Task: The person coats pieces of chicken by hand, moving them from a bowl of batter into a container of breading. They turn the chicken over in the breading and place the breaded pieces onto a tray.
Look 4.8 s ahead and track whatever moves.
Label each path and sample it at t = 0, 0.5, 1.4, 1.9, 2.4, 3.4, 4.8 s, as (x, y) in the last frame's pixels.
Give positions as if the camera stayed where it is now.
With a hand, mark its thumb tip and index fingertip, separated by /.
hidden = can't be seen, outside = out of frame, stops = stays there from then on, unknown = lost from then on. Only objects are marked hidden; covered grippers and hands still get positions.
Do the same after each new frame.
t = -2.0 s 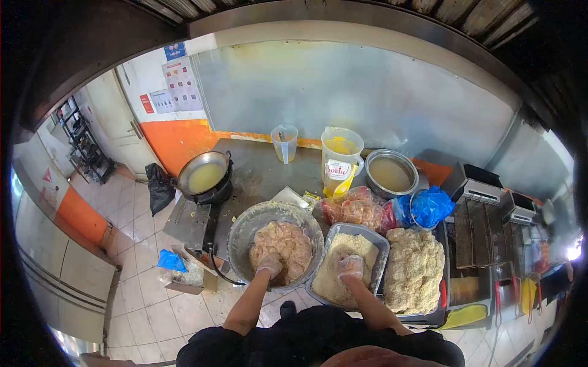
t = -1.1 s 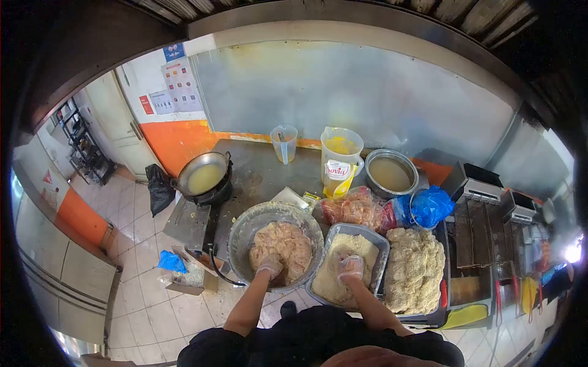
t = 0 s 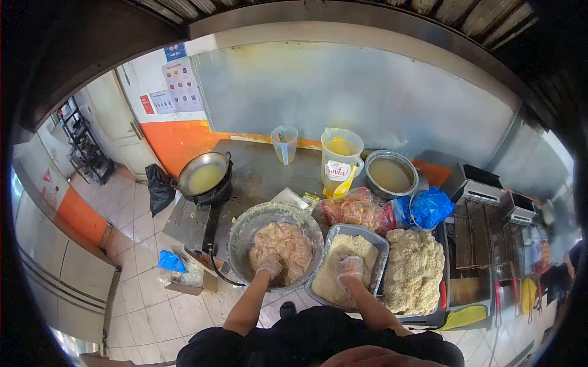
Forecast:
right hand: (337, 265)/(339, 263) (338, 267)/(340, 261) (338, 270)/(341, 262) (338, 263)/(337, 258) (338, 265)/(339, 260) (339, 265)/(341, 260) (335, 261)/(339, 248)

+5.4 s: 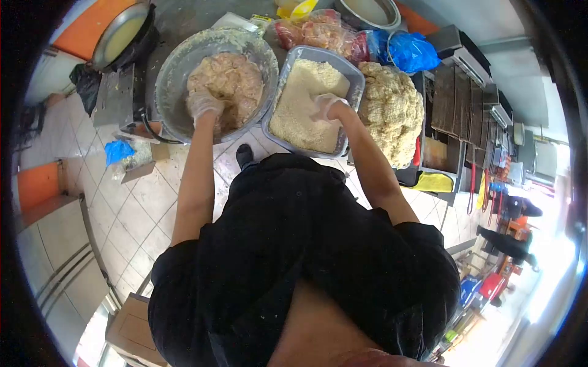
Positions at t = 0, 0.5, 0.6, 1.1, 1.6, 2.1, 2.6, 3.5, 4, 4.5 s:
breaded chicken piece: (315, 112) (328, 109) (344, 106) (421, 108) hidden hidden hidden hidden hidden hidden
battered chicken piece: hidden (216, 106) (215, 102) (196, 89) (191, 97) (204, 85) (220, 72) hidden hidden hidden
left hand: (223, 98)/(203, 87) (224, 105)/(210, 101) (223, 103)/(211, 98) (194, 84)/(197, 83) (197, 93)/(196, 89) (212, 103)/(207, 96) (218, 69)/(220, 60) (228, 97)/(216, 85) (225, 104)/(219, 97) (228, 102)/(217, 95)
right hand: (312, 115)/(320, 108) (334, 113)/(338, 101) (353, 107)/(355, 95) (418, 106)/(421, 96) (398, 99)/(403, 85) (299, 124)/(304, 100) (304, 109)/(308, 97) (328, 103)/(324, 87) (307, 81)/(314, 75) (320, 92)/(323, 92)

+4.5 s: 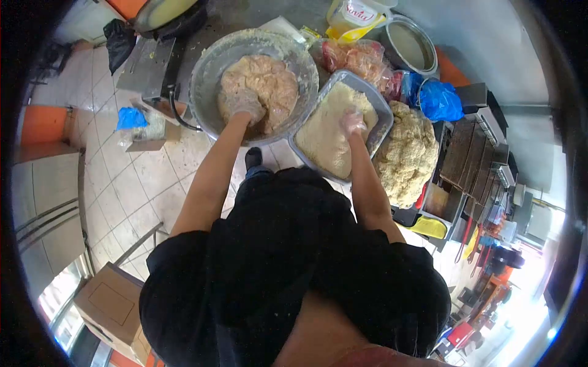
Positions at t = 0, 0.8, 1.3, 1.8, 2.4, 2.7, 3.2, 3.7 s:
right hand: (346, 119)/(349, 119) (344, 125)/(344, 122) (348, 123)/(347, 116) (339, 128)/(338, 113) (339, 131)/(344, 122) (341, 116)/(349, 106) (341, 122)/(345, 106) (350, 132)/(353, 117)

